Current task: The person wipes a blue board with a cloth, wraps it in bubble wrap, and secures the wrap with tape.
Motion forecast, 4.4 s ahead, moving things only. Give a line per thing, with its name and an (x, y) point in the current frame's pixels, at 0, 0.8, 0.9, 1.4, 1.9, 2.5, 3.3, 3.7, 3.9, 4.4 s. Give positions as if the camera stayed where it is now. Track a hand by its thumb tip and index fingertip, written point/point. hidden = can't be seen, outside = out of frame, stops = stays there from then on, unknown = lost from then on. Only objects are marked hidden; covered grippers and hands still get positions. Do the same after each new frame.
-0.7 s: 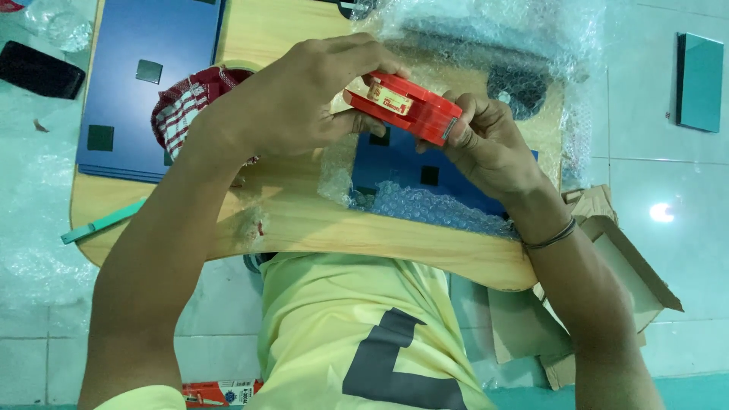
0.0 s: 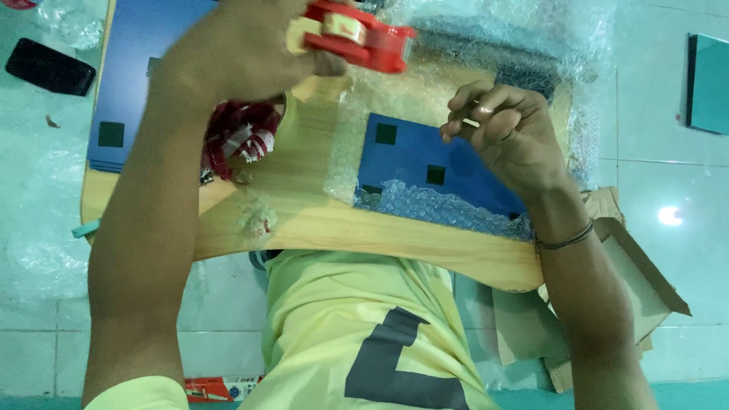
red tape dispenser: (353, 36) (298, 50) stops
bubble wrap sheet: (433, 196) (433, 196) (433, 196) (433, 196) (433, 196) (415, 212) (421, 213) (421, 212) stops
piece of clear tape: (453, 125) (437, 124) (433, 125) (436, 116) (398, 85) (348, 161) (362, 164) (362, 164) (361, 166) (361, 151)
left hand: (339, 76)/(345, 9) (402, 96)/(405, 45) (424, 139)/(425, 103) (428, 109)/(423, 107) (404, 98)/(388, 76) (316, 177)/(326, 166) (341, 164)/(348, 155) (346, 168)/(351, 157) (348, 174)/(348, 163) (341, 148)/(348, 142)
right hand: (501, 124)/(483, 119) (441, 139)/(436, 118) (433, 142)/(430, 120) (442, 141)/(437, 109) (442, 150)/(426, 111) (364, 184)/(356, 174) (371, 175)/(358, 177) (372, 177)/(358, 178) (382, 174)/(366, 183) (378, 157)/(367, 158)

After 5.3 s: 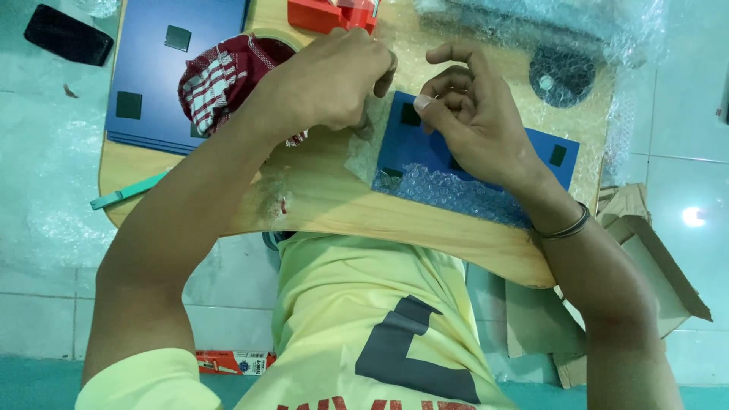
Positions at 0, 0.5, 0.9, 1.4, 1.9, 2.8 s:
red tape dispenser: (330, 13) (330, 13) (330, 13) (330, 13) (361, 16) (458, 46)
left hand: (347, 105)/(369, 92) (346, 107)/(368, 89) (385, 64)/(375, 36) (382, 45)/(370, 14) (371, 41)/(359, 14) (375, 77)/(440, 11)
right hand: (423, 105)/(431, 58) (425, 105)/(431, 59) (426, 116)/(420, 79) (435, 164)/(476, 109) (447, 153)/(472, 113) (448, 61)/(454, 27)

